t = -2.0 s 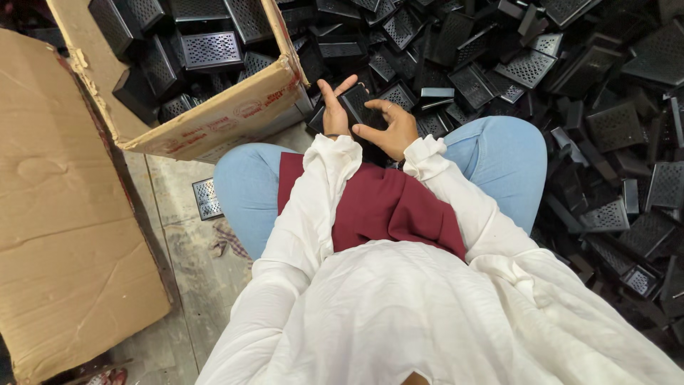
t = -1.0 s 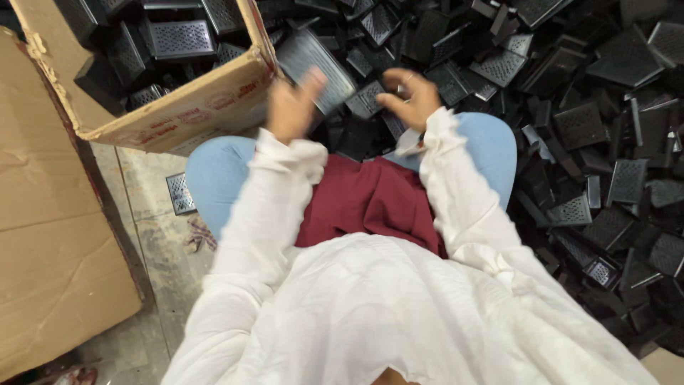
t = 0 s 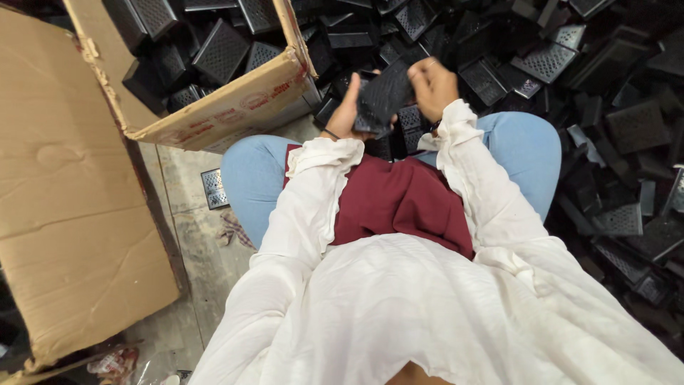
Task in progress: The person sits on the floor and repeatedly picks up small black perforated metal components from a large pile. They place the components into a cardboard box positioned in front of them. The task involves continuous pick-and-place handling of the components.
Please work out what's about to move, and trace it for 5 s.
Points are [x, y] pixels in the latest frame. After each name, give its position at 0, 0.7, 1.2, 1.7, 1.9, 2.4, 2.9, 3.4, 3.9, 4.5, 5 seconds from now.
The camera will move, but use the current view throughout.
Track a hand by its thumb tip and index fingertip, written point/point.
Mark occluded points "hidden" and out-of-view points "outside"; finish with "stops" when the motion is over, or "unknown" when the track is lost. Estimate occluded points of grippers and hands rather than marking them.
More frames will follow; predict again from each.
black perforated case: [383, 96] [359, 99] [360, 99] [358, 100] [351, 98] [368, 59] hidden hidden hidden hidden hidden
shiny black perforated case: [215, 188] [215, 188] [215, 188] [215, 188] [215, 188] [215, 188] [215, 188] [185, 190] [277, 120] hidden hidden
left hand: [353, 75]/[386, 86] [346, 77]/[346, 68] [319, 77]/[349, 66] [357, 83]/[357, 66] [345, 80]/[348, 63] [367, 90]/[357, 80] [167, 149]/[128, 150] [202, 177]/[169, 173] [263, 101]/[276, 70] outside [387, 102]/[371, 92]
right hand: [413, 72]/[411, 72] [368, 128]/[371, 98] [361, 118]/[370, 86] [363, 117]/[370, 88] [373, 110]/[373, 92] [398, 85]/[398, 71] [401, 88]/[403, 76] [440, 84]/[448, 72] [417, 93]/[425, 81] [417, 92]/[424, 78] [430, 16]/outside

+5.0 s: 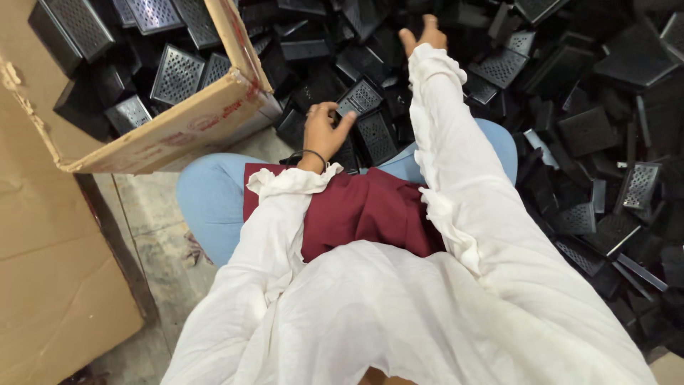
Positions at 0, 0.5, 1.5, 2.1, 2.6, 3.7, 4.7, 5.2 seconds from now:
black perforated case half: hidden hidden hidden hidden hidden hidden [352, 111] [320, 96]
left hand: [353, 117]/[336, 107] [332, 104]/[328, 88] [327, 88]/[324, 86] [321, 76]/[323, 68] [295, 71]/[333, 71] [327, 89]/[339, 75] [252, 61]/[247, 57] [329, 111]/[312, 101]
right hand: [390, 29]/[419, 8] [405, 78]/[422, 42] [414, 75]/[426, 62] [332, 121]/[347, 96] [342, 102]/[338, 101] [334, 120]/[350, 102] [375, 104]/[382, 94] [353, 116]/[358, 101]

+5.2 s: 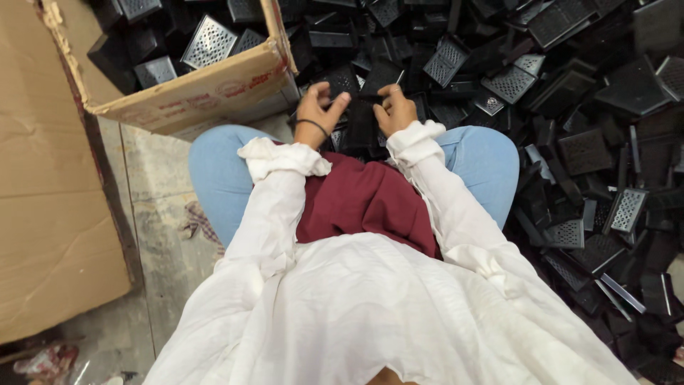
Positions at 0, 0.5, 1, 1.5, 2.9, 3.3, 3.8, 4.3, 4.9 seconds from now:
black perforated case half: [340, 83] [331, 104] [346, 106] [340, 95] [347, 74] [260, 51] [109, 10] stops
black case half: [383, 78] [382, 102] hidden hidden hidden hidden hidden hidden hidden
black case half: hidden [419, 58] [369, 92] [351, 90] hidden hidden hidden hidden hidden
black perforated case half: [446, 61] [446, 61] [446, 61] [446, 61] [446, 61] [446, 61] [378, 61] [338, 117] [339, 97]
left hand: [346, 97]/[332, 87] [337, 89]/[327, 72] [345, 79]/[356, 84] [298, 63]/[336, 64] [349, 99]/[345, 90] [295, 45]/[302, 39] [340, 89]/[338, 88] [329, 86]/[316, 76] [339, 95]/[343, 94]
right hand: [368, 106]/[375, 93] [401, 56]/[416, 51] [383, 78]/[388, 64] [341, 115]/[356, 83] [367, 98]/[366, 88] [407, 77]/[424, 65] [368, 91]/[372, 91] [394, 33]/[399, 23] outside

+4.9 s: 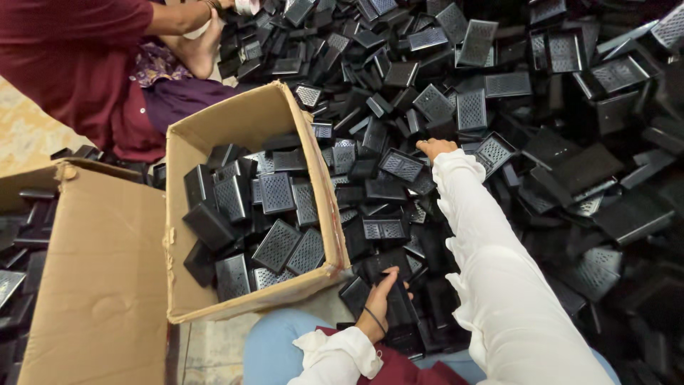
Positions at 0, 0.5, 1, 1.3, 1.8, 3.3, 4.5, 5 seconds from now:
black perforated case half: [392, 283] [397, 293] [383, 296] [400, 317] [384, 296] [426, 294] [245, 226] [245, 226]
black perforated case half: hidden hidden hidden [457, 283] [422, 287] hidden hidden hidden
black perforated case half: hidden hidden [428, 274] [428, 274] [428, 274] [428, 274] [438, 267] [371, 302]
left hand: [392, 272]/[397, 268] [396, 262]/[395, 265] [380, 257]/[381, 256] [395, 278]/[397, 277] [351, 256]/[378, 256] [424, 308]/[421, 292] [387, 269]/[388, 266] [369, 276]/[372, 259]
right hand: [429, 155]/[412, 143] [466, 218]/[459, 195] [445, 319]/[442, 277] [422, 298]/[448, 272] [408, 297]/[419, 274] [437, 277]/[436, 264] [421, 272]/[446, 239] [410, 286]/[405, 289]

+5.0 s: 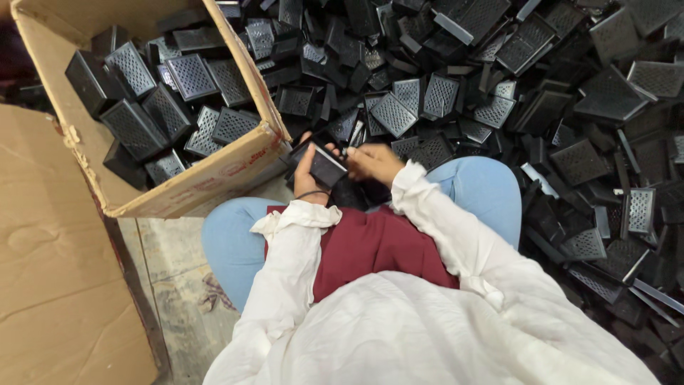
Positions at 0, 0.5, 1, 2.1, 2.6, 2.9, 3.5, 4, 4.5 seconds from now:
black perforated case half: [318, 166] [333, 170] [341, 171] [344, 166] [335, 164] [338, 161] [337, 159] [359, 152] hidden
black perforated case half: hidden hidden [409, 116] [359, 152] [344, 159] hidden hidden hidden hidden
left hand: [312, 148]/[312, 134] [325, 146]/[324, 142] [335, 143]/[330, 139] [341, 135]/[342, 141] [302, 134]/[329, 134] [312, 132]/[332, 132] [325, 136]/[327, 127] [364, 164]/[360, 151] [274, 123]/[295, 116]
right hand: [352, 149]/[348, 156] [386, 57]/[387, 49] [400, 135]/[402, 127] [349, 163]/[360, 144] [343, 181]/[344, 158] [344, 181]/[344, 157] [361, 159]/[357, 151] [371, 139]/[368, 131] [378, 118]/[389, 112]

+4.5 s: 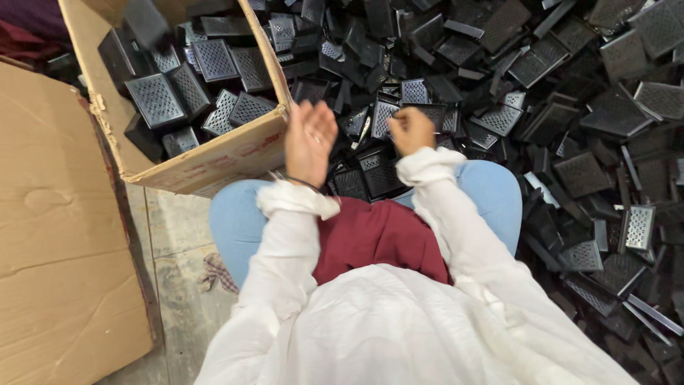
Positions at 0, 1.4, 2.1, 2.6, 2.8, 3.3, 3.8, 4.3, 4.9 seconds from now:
black perforated case: hidden [350, 141] [339, 155] [350, 149] [328, 119] [207, 122] stops
black perforated case half: [408, 120] [408, 120] [408, 120] [408, 120] [408, 120] [410, 121] [343, 139] [329, 137] [329, 146]
black perforated case half: [415, 92] [415, 92] [415, 92] [415, 92] [415, 92] [415, 92] [415, 92] [416, 83] [348, 141]
left hand: [288, 111]/[308, 106] [337, 129]/[345, 127] [302, 126]/[330, 120] [333, 125]/[337, 137] [290, 100]/[303, 120] [326, 129]/[331, 134] [345, 133]/[331, 118] [312, 123]/[327, 116] [303, 123]/[331, 114]
right hand: [388, 117]/[399, 112] [349, 160]/[365, 127] [342, 174]/[343, 150] [358, 161]/[363, 152] [370, 163]/[369, 156] [407, 131]/[406, 123] [354, 144]/[358, 142] [403, 99]/[421, 74] [343, 165]/[350, 140]

